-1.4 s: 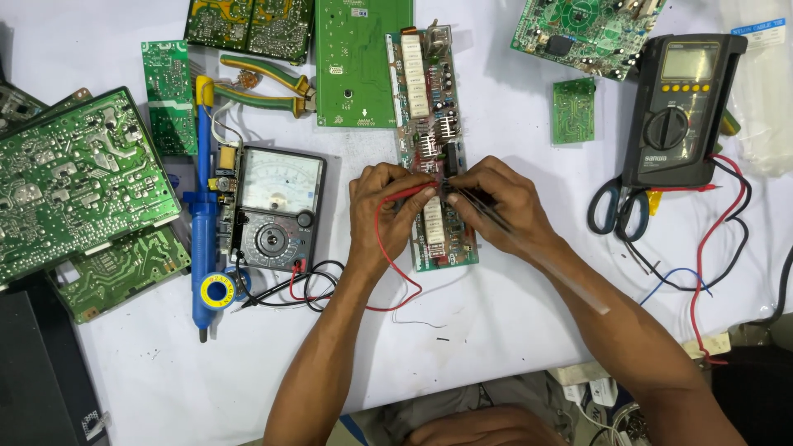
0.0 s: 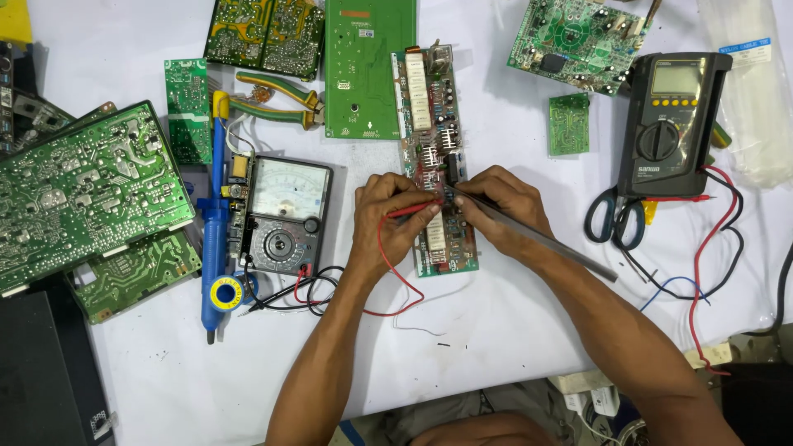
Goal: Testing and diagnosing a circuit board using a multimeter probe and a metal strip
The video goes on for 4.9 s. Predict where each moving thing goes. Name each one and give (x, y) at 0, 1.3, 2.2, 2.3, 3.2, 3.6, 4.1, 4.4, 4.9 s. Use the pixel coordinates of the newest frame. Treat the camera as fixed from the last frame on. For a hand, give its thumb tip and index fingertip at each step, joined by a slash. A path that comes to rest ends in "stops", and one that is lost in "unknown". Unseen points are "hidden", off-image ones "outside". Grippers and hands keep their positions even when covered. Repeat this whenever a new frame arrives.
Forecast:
red multimeter probe: (413, 208) (414, 206) (416, 203) (412, 202) (422, 220) (434, 231) (443, 240) stops
long metal strip tweezers: (541, 239) (558, 232) (535, 247) (571, 209) (592, 188) (584, 188) (568, 260) stops
left hand: (438, 209)/(434, 200) (435, 204)/(435, 195) (437, 201)/(437, 192) (433, 200)/(433, 189) (448, 220)/(444, 212) (454, 225)/(454, 217) stops
right hand: (459, 199)/(459, 189) (468, 196)/(468, 195) (459, 199)/(461, 195) (472, 195)/(470, 197) (489, 206)/(489, 210) (483, 210)/(482, 207) (478, 222)/(476, 220) stops

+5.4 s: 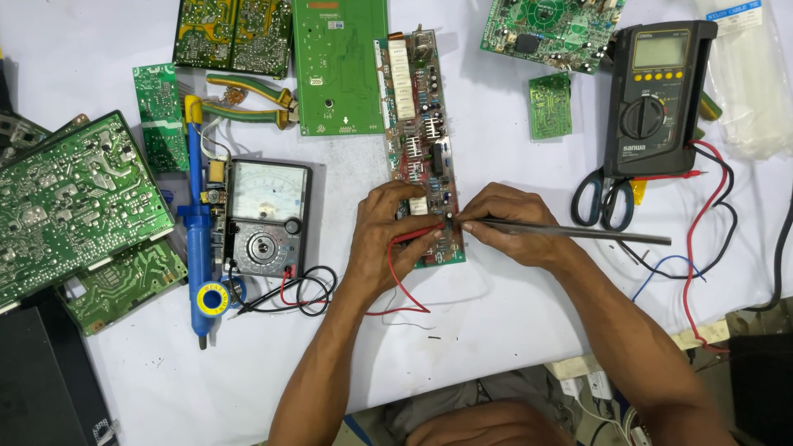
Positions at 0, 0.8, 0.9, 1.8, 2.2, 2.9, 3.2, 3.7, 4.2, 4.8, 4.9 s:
red multimeter probe: (418, 233) (415, 233) (415, 237) (410, 231) (419, 242) (415, 231) (414, 220) (409, 208) (411, 207) stops
long metal strip tweezers: (567, 232) (565, 239) (565, 238) (552, 261) (544, 281) (557, 189) (561, 156) (551, 202) (545, 219) (541, 227) (534, 233)
left hand: (440, 232)/(441, 222) (437, 237)/(438, 227) (436, 238)/(439, 228) (434, 229)/(435, 218) (437, 232)/(437, 223) (432, 221)/(432, 215) (434, 218)/(434, 210) (429, 201)/(429, 192) (427, 197)/(427, 187) (425, 190)/(424, 182) (428, 190)/(427, 182)
right hand: (467, 224)/(464, 224) (458, 234)/(458, 234) (458, 240)/(459, 239) (454, 231)/(451, 226) (451, 225)/(454, 227) (455, 206)/(452, 208) (452, 206)/(451, 204) (449, 189)/(452, 188) (451, 192)/(449, 187) (449, 189)/(447, 184) (445, 192)/(443, 187)

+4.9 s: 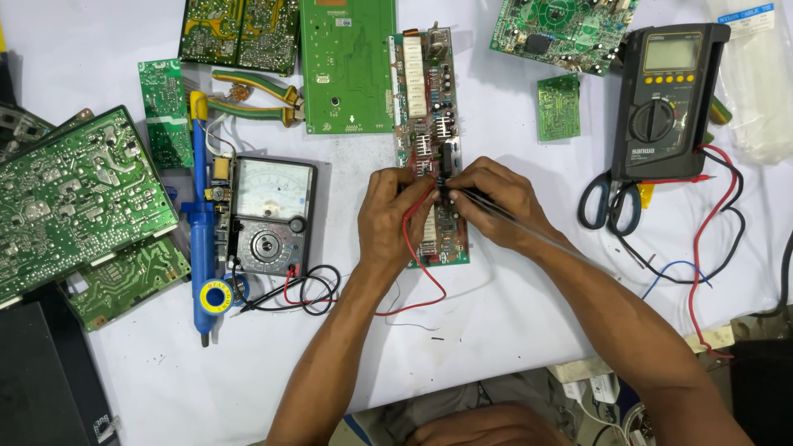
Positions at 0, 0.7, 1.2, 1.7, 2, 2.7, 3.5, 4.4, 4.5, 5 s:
long narrow circuit board: (429, 146) (420, 174) (418, 179) (433, 170) stops
red multimeter probe: (419, 202) (367, 199) (397, 232) (394, 216) (393, 218) (410, 221) (403, 222) (397, 221) (395, 222) (408, 223)
long metal strip tweezers: (540, 235) (511, 261) (521, 244) (538, 268) (514, 262) (536, 250) (557, 227) (521, 245) (531, 233) (548, 229)
left hand: (434, 191)/(434, 182) (396, 195)/(394, 187) (421, 233)/(417, 227) (418, 217)/(416, 205) (418, 215)/(417, 205) (431, 208)/(429, 199) (428, 210)/(427, 200) (418, 214)/(416, 206) (416, 214)/(416, 205) (430, 211)/(429, 201)
right hand: (451, 193)/(449, 188) (421, 245)/(415, 240) (444, 191)/(436, 169) (451, 215)/(449, 204) (440, 211)/(433, 203) (450, 202)/(450, 197) (458, 198)/(456, 193) (438, 209)/(435, 202) (439, 209)/(439, 202) (452, 198)/(450, 195)

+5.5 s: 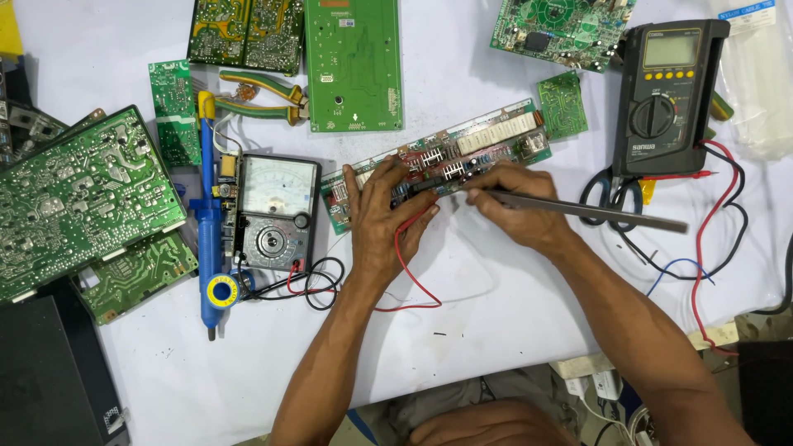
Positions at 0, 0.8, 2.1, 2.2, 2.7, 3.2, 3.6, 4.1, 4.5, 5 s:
long narrow circuit board: (435, 165) (449, 166) (444, 174) (441, 175) (449, 177) (451, 191) (435, 155) (434, 132) (434, 101) (427, 106)
red multimeter probe: (414, 219) (464, 206) (451, 211) (450, 211) (469, 212) (404, 234) (440, 215) (410, 221) (405, 219) (385, 261)
long metal strip tweezers: (582, 211) (573, 235) (562, 256) (561, 254) (575, 236) (559, 250) (514, 176) (538, 227) (506, 248) (511, 271)
left hand: (437, 206)/(435, 196) (486, 198)/(480, 188) (475, 204)/(472, 194) (475, 205)/(472, 195) (494, 208)/(490, 198) (428, 229)/(423, 217) (462, 206)/(457, 190) (437, 213)/(432, 200) (430, 213)/(427, 202) (413, 261)/(414, 249)
right hand: (468, 192)/(468, 187) (503, 175)/(506, 162) (491, 195)/(488, 191) (485, 197)/(484, 195) (505, 170)/(504, 154) (487, 188)/(483, 176) (435, 131)/(429, 108) (462, 176)/(453, 161) (455, 203)/(460, 165) (474, 188)/(471, 184)

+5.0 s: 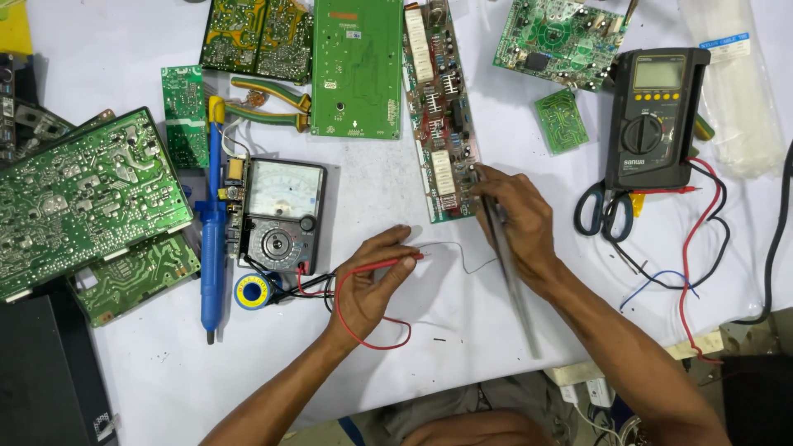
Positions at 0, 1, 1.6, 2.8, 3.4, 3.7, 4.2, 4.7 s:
long narrow circuit board: (440, 109) (470, 108) stops
red multimeter probe: (388, 263) (440, 213) (443, 210) (442, 213) (446, 220) (448, 221) (437, 215) (443, 216)
long metal strip tweezers: (511, 274) (555, 255) (520, 286) (585, 203) (578, 217) (584, 214) (565, 240) (555, 255)
left hand: (415, 262)/(417, 252) (458, 208)/(458, 198) (459, 205)/(457, 192) (459, 205)/(461, 188) (464, 214)/(466, 203) (464, 214)/(466, 203) (454, 208)/(454, 195) (455, 207)/(457, 195)
right hand: (476, 193)/(473, 189) (486, 212)/(484, 204) (476, 210)/(486, 215) (484, 209)/(485, 213) (484, 204)/(482, 201) (490, 201)/(487, 198) (479, 202)/(477, 201) (477, 200)/(476, 199)

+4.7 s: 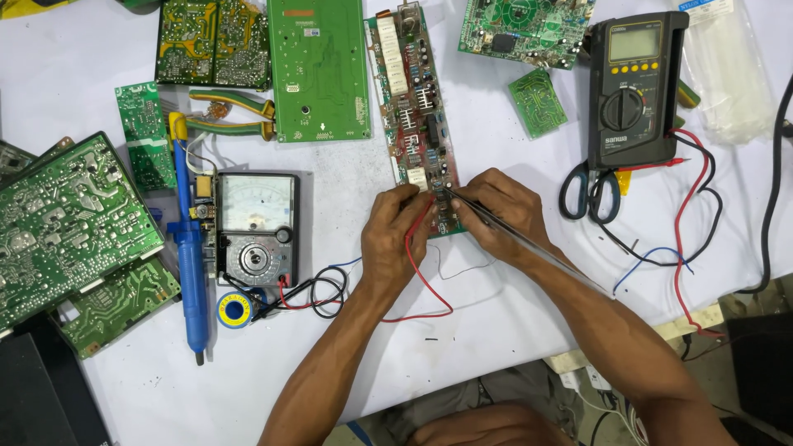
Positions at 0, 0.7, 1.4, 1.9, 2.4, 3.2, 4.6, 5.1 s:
red multimeter probe: (421, 217) (427, 215) (413, 178) (405, 174) (405, 173) (406, 171) (401, 172) (393, 172)
long metal strip tweezers: (537, 248) (491, 264) (553, 169) (558, 162) (531, 196) (529, 196) (524, 203) (545, 186)
left hand: (432, 206)/(433, 194) (435, 202)/(434, 190) (430, 176)/(427, 165) (424, 169)/(424, 159) (424, 167)/(423, 156) (426, 163)/(425, 153) (421, 163)/(419, 156) (416, 164)/(417, 154)
right hand: (453, 198)/(452, 197) (448, 197)/(456, 202) (455, 160)/(461, 165) (458, 158)/(464, 164) (446, 156)/(454, 167) stops

